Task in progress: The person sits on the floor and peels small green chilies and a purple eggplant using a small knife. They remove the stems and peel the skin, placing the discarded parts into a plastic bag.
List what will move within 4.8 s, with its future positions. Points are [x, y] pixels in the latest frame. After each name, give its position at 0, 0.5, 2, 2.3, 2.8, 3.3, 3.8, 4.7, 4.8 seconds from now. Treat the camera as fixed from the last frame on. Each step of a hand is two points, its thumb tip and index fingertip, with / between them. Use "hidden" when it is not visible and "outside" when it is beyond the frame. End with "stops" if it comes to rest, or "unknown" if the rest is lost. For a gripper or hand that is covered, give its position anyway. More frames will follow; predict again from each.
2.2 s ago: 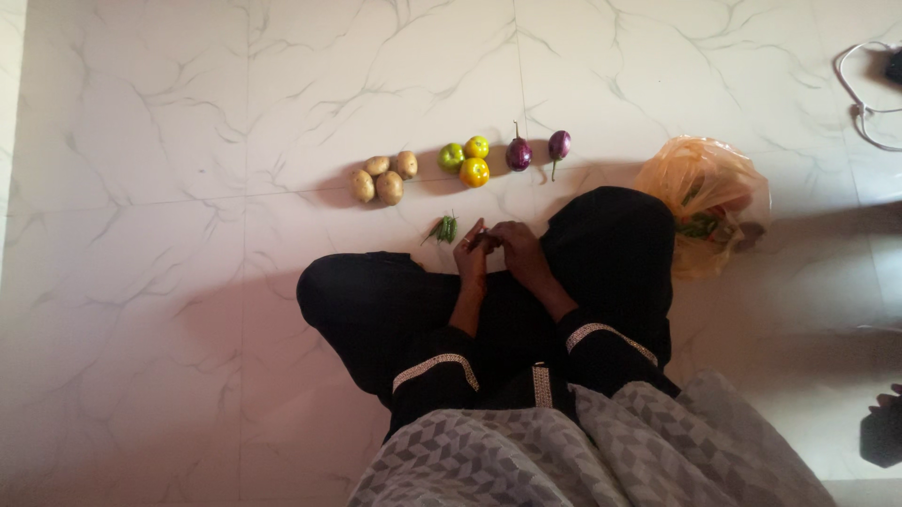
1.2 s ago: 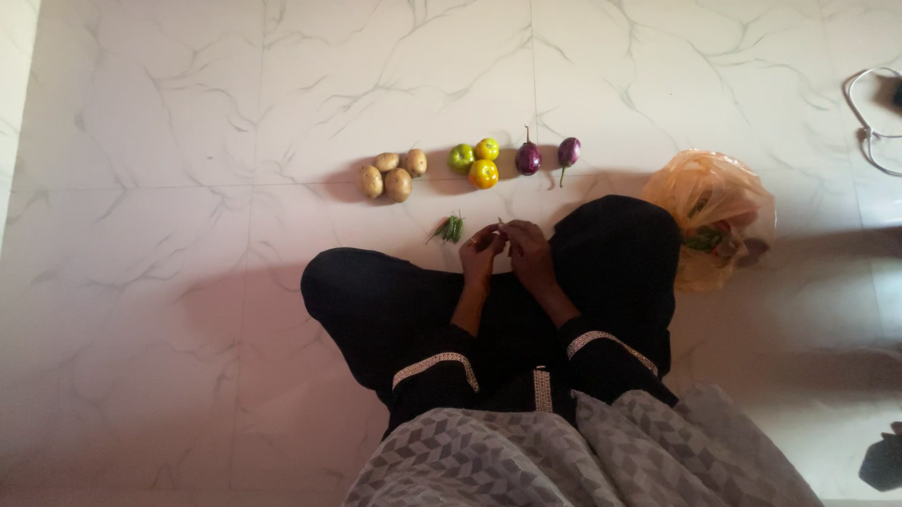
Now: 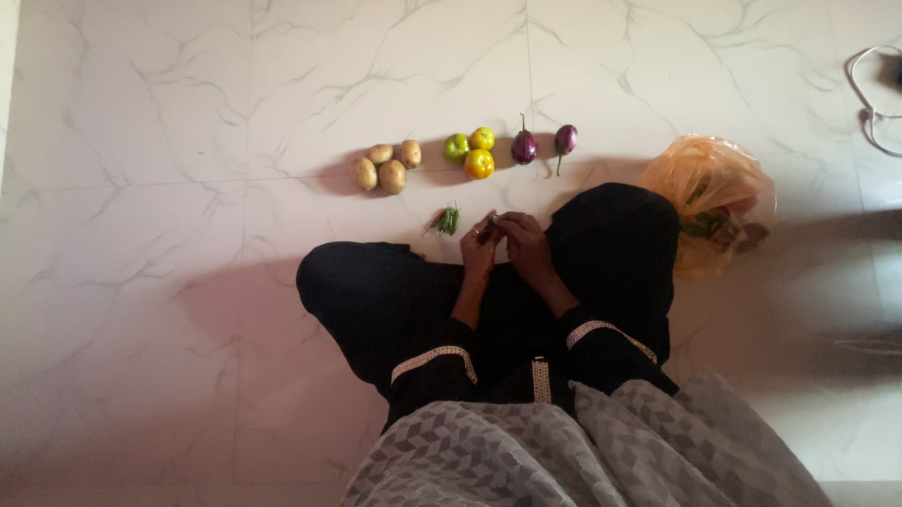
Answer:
small red chili: [493, 225] [494, 224] [498, 223] [490, 225] [489, 227] [494, 228] [494, 226] [437, 223] [437, 224]
left hand: [497, 224]/[496, 211] [499, 230]/[492, 212] [493, 229]/[495, 218] [489, 229]/[491, 213] [485, 224]/[477, 217] [493, 227]/[492, 217] [490, 228]/[492, 214] [436, 222]/[430, 228] [434, 226]/[428, 232]

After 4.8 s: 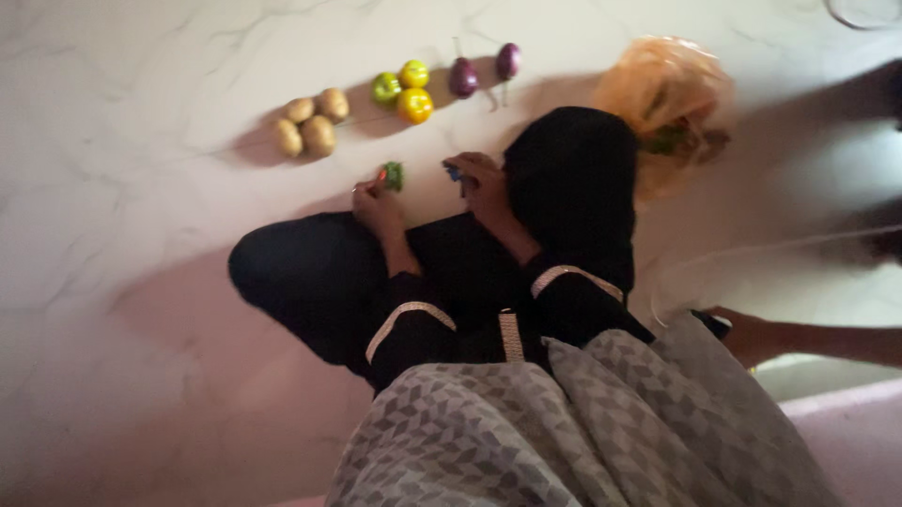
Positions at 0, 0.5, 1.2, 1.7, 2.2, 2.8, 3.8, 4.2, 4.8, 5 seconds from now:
small red chili: [381, 177] [389, 177] [403, 175] stops
dark blue cloth: [455, 175] [476, 170] [749, 197] [734, 203] [676, 146] [467, 168] [456, 180] stops
small green chili: hidden hidden hidden [692, 162] [617, 110] [457, 153] [447, 166] stops
left hand: [380, 179]/[376, 187] [400, 172]/[394, 166] [670, 155]/[668, 156] [684, 159]/[678, 153] [613, 115]/[619, 101] [466, 160]/[459, 142] [457, 167]/[450, 154] stops
right hand: [468, 176]/[450, 161] [483, 164]/[475, 150] [766, 193]/[786, 182] [751, 198]/[769, 186] [684, 141]/[699, 124] [485, 167]/[463, 152] [475, 177]/[451, 162] [477, 177]/[453, 163] [480, 172]/[456, 157] [478, 174]/[452, 156]

